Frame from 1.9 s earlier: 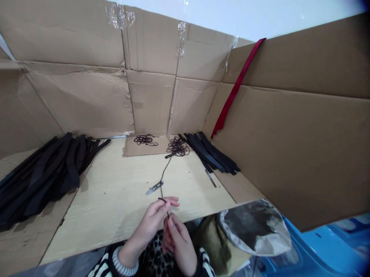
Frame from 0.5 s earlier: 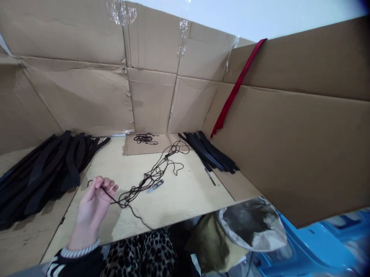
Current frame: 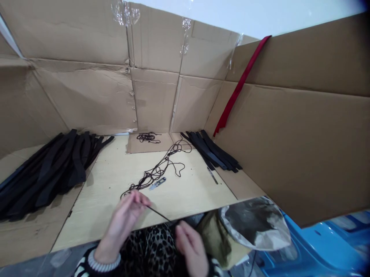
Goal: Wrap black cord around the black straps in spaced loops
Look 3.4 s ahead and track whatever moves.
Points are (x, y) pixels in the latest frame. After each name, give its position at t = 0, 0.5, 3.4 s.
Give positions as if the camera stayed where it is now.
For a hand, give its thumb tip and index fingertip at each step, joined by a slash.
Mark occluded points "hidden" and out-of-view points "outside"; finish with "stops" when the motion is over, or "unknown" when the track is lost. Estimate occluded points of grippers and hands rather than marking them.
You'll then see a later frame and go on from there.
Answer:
long black cord: (151, 175) (145, 181) (139, 186)
left hand: (135, 191)/(138, 201) (102, 177)/(103, 187) (121, 190)/(120, 204)
right hand: (177, 225)/(177, 242) (242, 235)/(244, 233) (229, 220)/(222, 222)

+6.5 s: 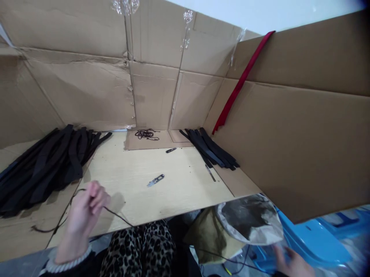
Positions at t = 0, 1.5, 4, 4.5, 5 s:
long black cord: (111, 212) (174, 223) hidden (188, 185) (187, 167)
curved black strap: hidden hidden (204, 162) (198, 168) (178, 187)
left hand: (96, 183)/(95, 199) (172, 209)/(179, 232) (201, 191)/(191, 181) (169, 210)/(179, 199) (160, 256)/(171, 215)

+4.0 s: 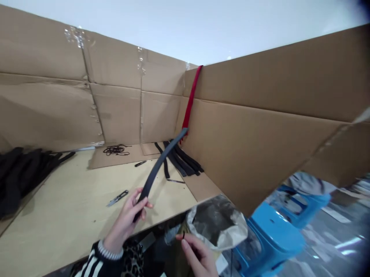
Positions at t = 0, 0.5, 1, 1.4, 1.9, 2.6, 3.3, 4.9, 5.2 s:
long black cord: hidden (119, 191) (127, 175) (122, 179) (92, 220) (90, 225) (88, 141) hidden hidden
curved black strap: (155, 169) (136, 174) (114, 196) (119, 192) (95, 198) (92, 208) (84, 143) (83, 132) (59, 117)
left hand: (149, 198)/(145, 190) (102, 222)/(119, 209) (71, 275)/(103, 227) (96, 259)/(111, 240) (89, 220)/(97, 218) (90, 221)/(93, 222) (83, 134)/(91, 131) (85, 131)/(89, 130) (90, 132)/(90, 137)

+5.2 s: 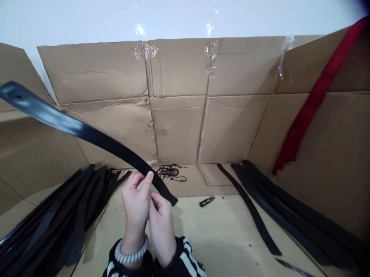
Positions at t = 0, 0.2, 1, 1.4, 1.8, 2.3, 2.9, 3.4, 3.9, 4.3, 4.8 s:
long black cord: hidden (158, 188) (167, 189) (167, 190) (188, 230) (176, 230) (187, 233) (193, 236) (196, 236) (197, 225) (198, 222)
curved black strap: (119, 150) (126, 149) (157, 172) (157, 170) (160, 187) (160, 190) (187, 159) (201, 150) (176, 142) (199, 155) (184, 162)
left hand: (153, 172)/(153, 178) (158, 174)/(158, 174) (164, 182)/(161, 193) (165, 184)/(164, 191) (165, 189)/(169, 185) (160, 185)/(171, 188) (175, 181)/(179, 191) (171, 179)/(174, 203) (169, 178)/(167, 209) (177, 182)/(179, 195) (176, 179)/(179, 199)
right hand: (145, 192)/(136, 197) (162, 190)/(157, 190) (171, 188)/(167, 191) (170, 188)/(167, 192) (167, 192)/(165, 198) (163, 196)/(154, 195) (176, 181)/(177, 187) (170, 194)/(168, 186) (172, 196)/(174, 194) (183, 183)/(187, 187) (182, 183)/(183, 186)

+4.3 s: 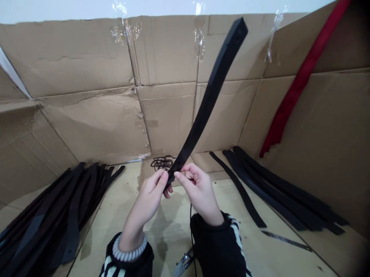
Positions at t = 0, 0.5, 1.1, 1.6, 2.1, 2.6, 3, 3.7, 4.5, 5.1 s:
long black cord: (191, 212) (191, 208) (192, 209) (191, 210) (193, 211) (193, 206) (194, 206) (201, 207) (194, 209) (193, 208)
curved black strap: (191, 142) (176, 151) (183, 156) (191, 142) (176, 151) (182, 162) (188, 152) (187, 151) (192, 150) (188, 140)
left hand: (170, 172)/(172, 185) (168, 169)/(173, 188) (172, 170)/(180, 189) (169, 173)/(192, 185) (171, 170)/(179, 187) (173, 170)/(181, 184) (180, 177)/(180, 178) (178, 177)/(176, 178) (177, 173)/(184, 181) (174, 174)/(175, 199)
right hand: (175, 172)/(180, 176) (175, 172)/(176, 175) (175, 171)/(175, 174) (174, 183)/(170, 178) (176, 172)/(177, 175) (178, 172)/(179, 173) (181, 173)/(181, 176) (185, 177)/(186, 185) (180, 168)/(181, 171) (175, 176)/(171, 174)

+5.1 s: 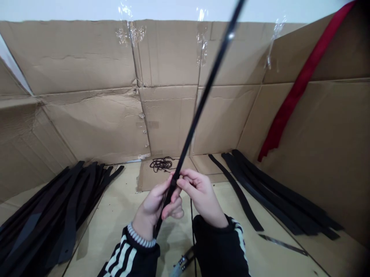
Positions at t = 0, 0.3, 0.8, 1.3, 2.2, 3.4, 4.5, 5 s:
long black cord: (191, 209) (194, 212) (190, 207) (191, 209) (194, 210) (196, 214) (188, 189) hidden
curved black strap: (188, 142) (184, 150) (177, 169) (190, 155) (190, 152) (190, 151) (190, 144) (205, 156)
left hand: (173, 175)/(173, 200) (171, 169)/(183, 189) (168, 171)/(178, 199) (176, 174)/(180, 188) (176, 173)/(184, 200) (177, 172)/(182, 182) (175, 179)/(185, 187) (190, 188)/(190, 193)
right hand: (174, 177)/(170, 175) (179, 171)/(178, 177) (178, 176)/(176, 178) (177, 171)/(183, 177) (181, 179)/(177, 174) (180, 172)/(184, 180) (183, 182)/(186, 185) unknown

